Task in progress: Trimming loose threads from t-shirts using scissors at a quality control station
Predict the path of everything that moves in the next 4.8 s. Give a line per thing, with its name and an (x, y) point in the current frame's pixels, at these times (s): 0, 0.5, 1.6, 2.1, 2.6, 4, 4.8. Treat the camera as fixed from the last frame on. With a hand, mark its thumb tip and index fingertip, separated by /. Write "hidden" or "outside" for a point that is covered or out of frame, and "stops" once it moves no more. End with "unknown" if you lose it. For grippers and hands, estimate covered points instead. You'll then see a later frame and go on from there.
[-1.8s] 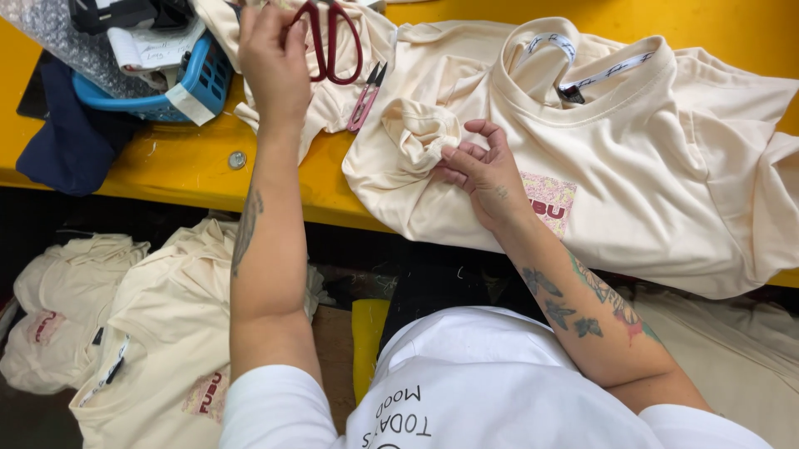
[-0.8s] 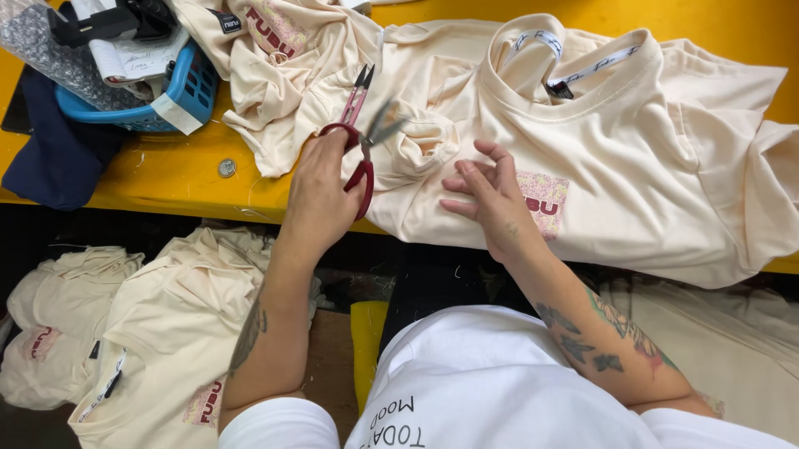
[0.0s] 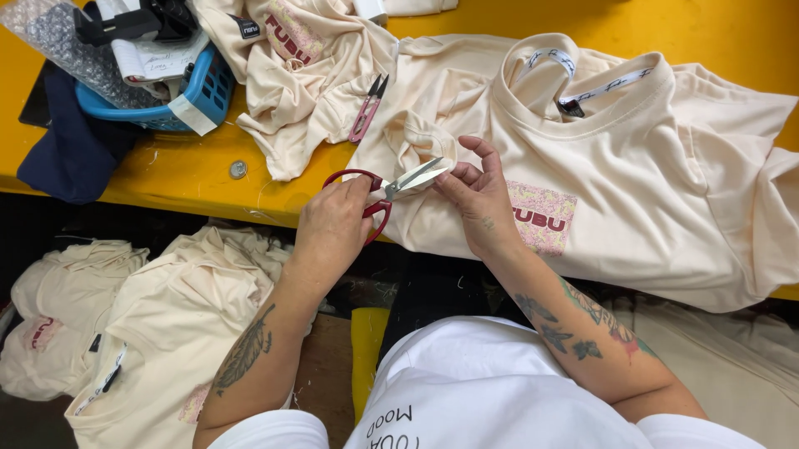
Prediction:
red-handled scissors: (388, 192) (389, 182) (321, 70) stops
cream FUBU t-shirt: (584, 172) (585, 174) (558, 169) (578, 80) (607, 90) (596, 108) (592, 113)
left hand: (364, 215)/(370, 187) (383, 203)/(378, 182) (334, 133)/(348, 128) (237, 59)/outside outside (363, 156)/(375, 154) (351, 132)/(359, 119)
right hand: (438, 176)/(464, 144) (439, 174)/(459, 146) (717, 285)/(770, 295) unknown

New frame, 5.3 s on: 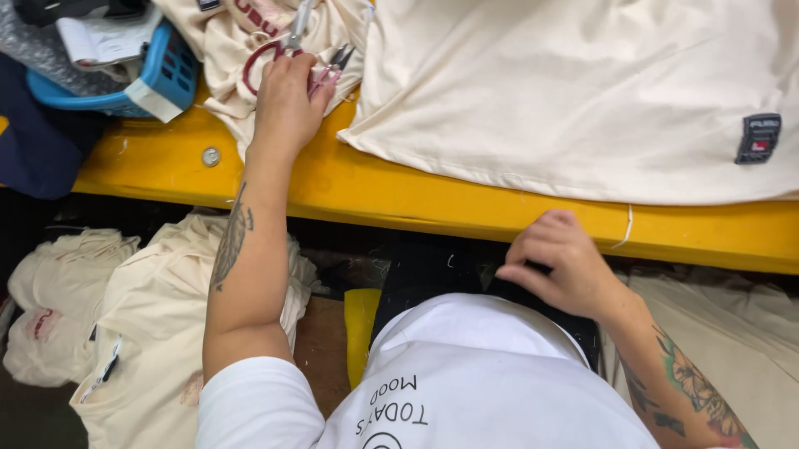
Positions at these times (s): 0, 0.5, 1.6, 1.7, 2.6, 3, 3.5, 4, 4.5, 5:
pink thread snips: (328, 72) (394, 110) (465, 179) (468, 175) (471, 171) (475, 168) (490, 171) (339, 119) (337, 90) (309, 89)
cream FUBU t-shirt: (574, 94) (574, 94) (574, 94) (583, 92) (580, 96) (576, 101) (583, 101) (583, 89) (575, 71) (556, 75)
left hand: (330, 83)/(314, 60) (396, 127)/(411, 94) (467, 187)/(476, 164) (470, 182)/(480, 160) (474, 177)/(478, 162) (476, 175)/(480, 164) (491, 179)/(500, 163) (348, 147)/(346, 105) (361, 93)/(343, 100) (340, 95)/(320, 77)
right hand: (497, 274)/(509, 269) (520, 192)/(528, 194) (522, 176)/(521, 164) (510, 177)/(514, 166) (522, 160)/(521, 162) (517, 167)/(517, 165) (534, 154)/(532, 156) (754, 198)/outside outside (737, 117)/(747, 98)

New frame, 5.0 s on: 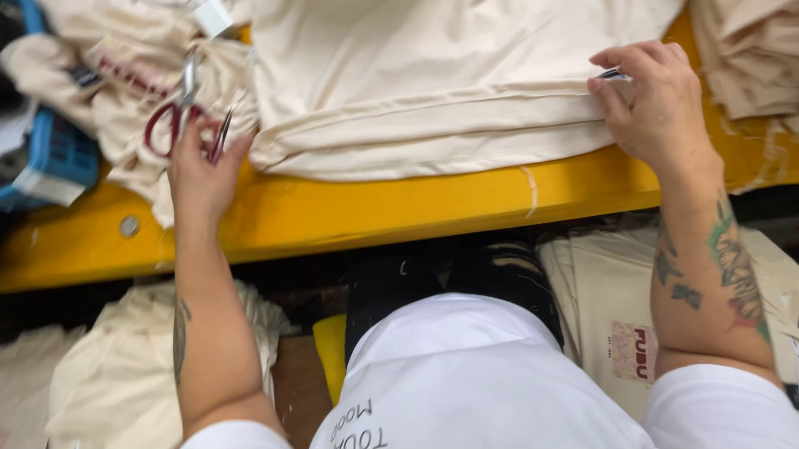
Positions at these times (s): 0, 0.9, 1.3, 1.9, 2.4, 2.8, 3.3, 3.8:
red-handled scissors: (181, 110) (181, 110) (181, 110) (189, 107) (227, 130) (453, 90) (490, 71) (493, 69)
pink thread snips: (220, 140) (187, 63) (187, 63) (187, 63) (187, 63) hidden hidden hidden
cream FUBU t-shirt: (443, 77) (448, 57) (465, 48) (460, 61) (469, 62) (473, 60) (473, 38) (465, 41)
left hand: (245, 140)/(220, 127) (361, 169)/(367, 164) (205, 135)/(210, 129) (204, 121)/(169, 106) (245, 142)/(244, 150) (420, 130)/(437, 79) (454, 92)/(477, 54) (453, 86)/(467, 77)
right hand: (595, 82)/(598, 64) (570, 3)/(541, 17) (642, 8)/outside (530, 66)/(542, 55) (535, 70)/(546, 55) (542, 71)/(551, 54) (551, 60)/(564, 47) (568, 49)/(577, 39)

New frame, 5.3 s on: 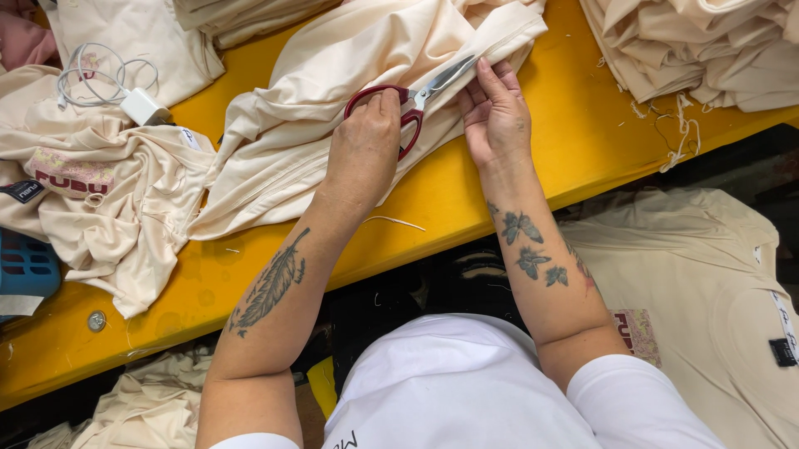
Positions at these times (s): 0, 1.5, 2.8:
red-handled scissors: (411, 101) (429, 89) (92, 203)
cream FUBU t-shirt: (362, 94) (360, 86) (352, 111)
left hand: (377, 126)/(393, 106) (402, 109)/(413, 96) (215, 201)/(208, 184)
right hand: (479, 63)/(486, 51) (483, 63)/(493, 51) (461, 97)/(470, 87)

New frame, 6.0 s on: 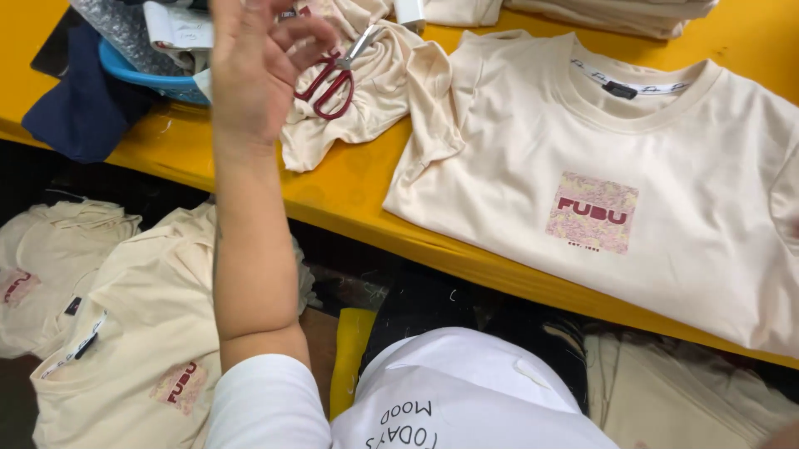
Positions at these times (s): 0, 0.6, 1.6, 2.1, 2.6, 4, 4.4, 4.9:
pink thread snips: hidden hidden (473, 70) (381, 25) stops
cream FUBU t-shirt: (605, 181) (654, 191) (648, 176) (652, 188) (628, 192) (616, 203) (612, 193) (577, 185)
left hand: (291, 19)/outside (538, 80)/(553, 57) (468, 68)/(468, 68) (534, 214)/(529, 163) (491, 202)/(484, 183) (377, 149)/(376, 143) (310, 78)/(298, 66) (557, 213)/(563, 204)

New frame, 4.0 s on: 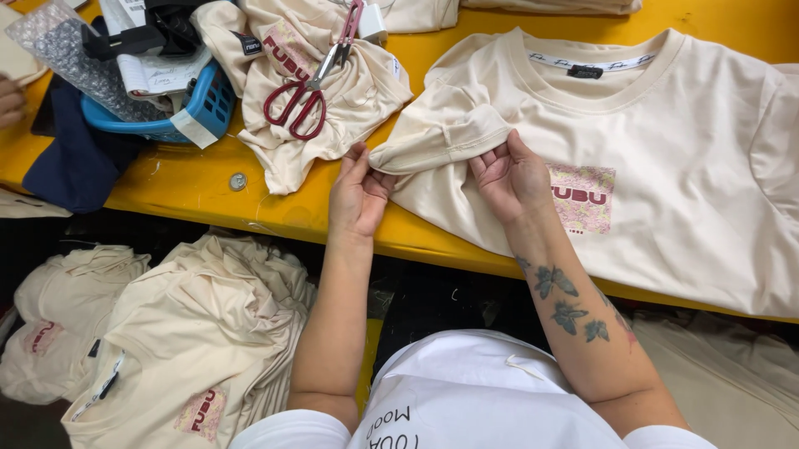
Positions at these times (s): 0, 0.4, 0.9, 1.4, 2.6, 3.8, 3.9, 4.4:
red-handled scissors: (307, 94) (307, 94) (307, 94) (307, 94) (307, 94) (391, 142) (458, 162) (522, 170)
cream FUBU t-shirt: (605, 168) (598, 159) (567, 157) (585, 162) (581, 143) (591, 151) stops
left hand: (364, 149)/(363, 144) (289, 89)/(275, 79) (545, 186)/(550, 176) (563, 207)/(580, 188) (512, 169)/(499, 156) (387, 166)/(384, 134) (434, 183)/(445, 145) (471, 186)/(507, 152)
right hand: (511, 128)/(494, 120) (575, 153)/(570, 141) outside (621, 181)/(662, 193) (623, 149)/(619, 151) (578, 170)/(593, 157) (581, 169)/(598, 156) (586, 170)/(596, 159)

